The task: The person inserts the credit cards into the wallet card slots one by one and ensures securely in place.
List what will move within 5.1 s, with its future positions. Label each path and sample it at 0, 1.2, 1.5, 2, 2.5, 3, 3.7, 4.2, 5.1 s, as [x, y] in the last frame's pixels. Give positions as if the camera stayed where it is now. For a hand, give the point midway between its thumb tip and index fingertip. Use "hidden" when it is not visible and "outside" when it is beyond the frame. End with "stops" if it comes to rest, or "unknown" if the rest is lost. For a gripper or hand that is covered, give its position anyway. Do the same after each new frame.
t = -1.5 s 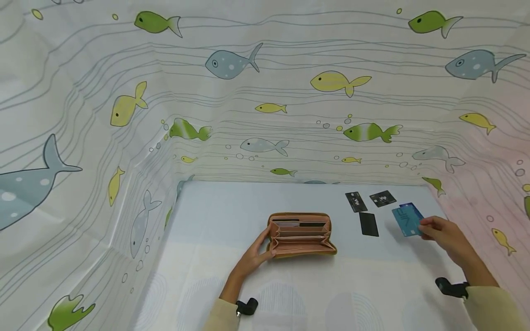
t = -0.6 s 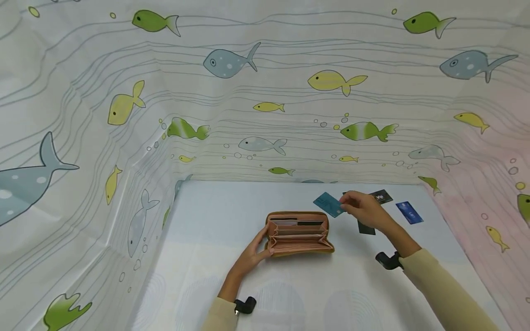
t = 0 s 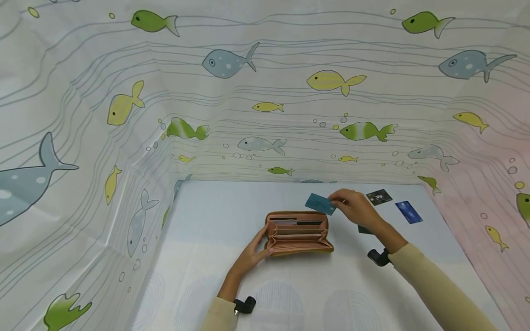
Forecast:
teal credit card: [320, 204] [312, 208] [312, 209] [312, 210] [312, 212] [312, 212] stops
right hand: [327, 202] [316, 206] [316, 206] [316, 208] [316, 208] [315, 209] [315, 210] [313, 212] [315, 218]

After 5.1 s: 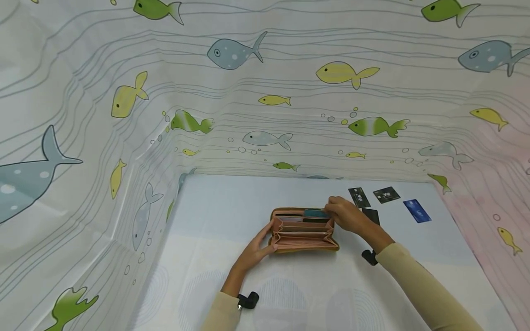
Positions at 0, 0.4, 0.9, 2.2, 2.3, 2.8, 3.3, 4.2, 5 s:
right hand: [321, 215] [321, 216] [322, 216] [321, 218] [321, 218] [340, 206] [373, 214] [376, 227] [379, 224]

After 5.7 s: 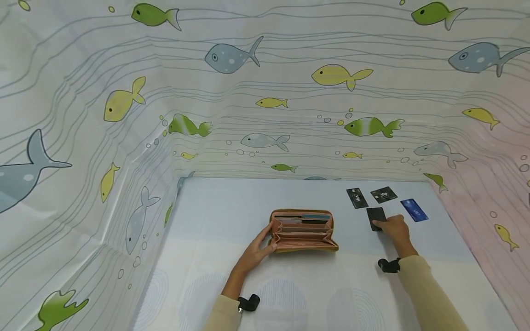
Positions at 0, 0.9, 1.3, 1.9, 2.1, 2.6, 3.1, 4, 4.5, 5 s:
plain black card: [377, 219] [367, 206] [331, 209] [308, 219] [303, 221] [291, 228] [291, 231] [289, 236] [288, 236] [287, 240]
right hand: [382, 223] [369, 204] [334, 208] [309, 218] [303, 220] [292, 229] [292, 233] [292, 237] [292, 237] [289, 241]

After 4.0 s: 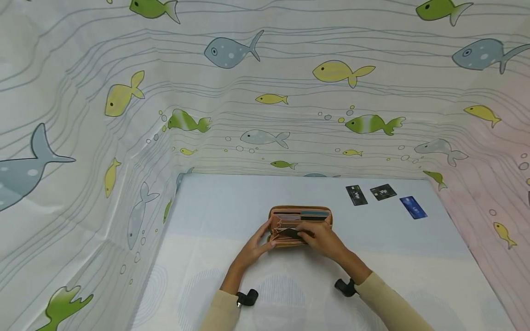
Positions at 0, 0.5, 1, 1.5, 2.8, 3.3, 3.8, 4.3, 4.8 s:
right hand: [292, 234] [291, 235] [289, 239] [287, 240] [285, 240] stops

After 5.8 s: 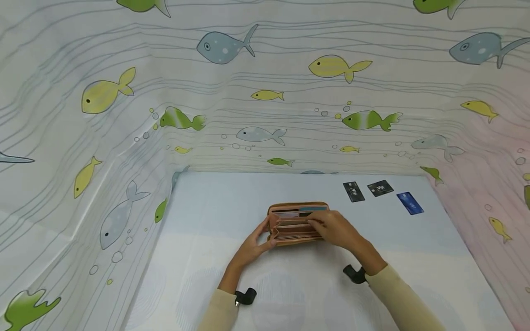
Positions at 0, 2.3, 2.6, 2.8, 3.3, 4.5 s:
right hand: [303, 223] [410, 209] [412, 211] [411, 212] [414, 217] [411, 208]

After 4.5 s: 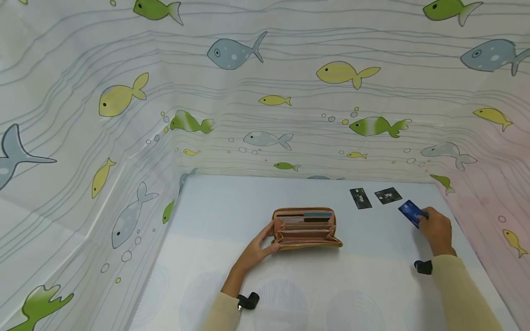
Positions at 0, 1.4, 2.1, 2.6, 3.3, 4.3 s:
dark blue credit card: [413, 213] [363, 200] [331, 215] [317, 224] [309, 236] [318, 242]
right hand: [420, 215] [372, 204] [337, 218] [323, 228] [312, 240] [324, 243]

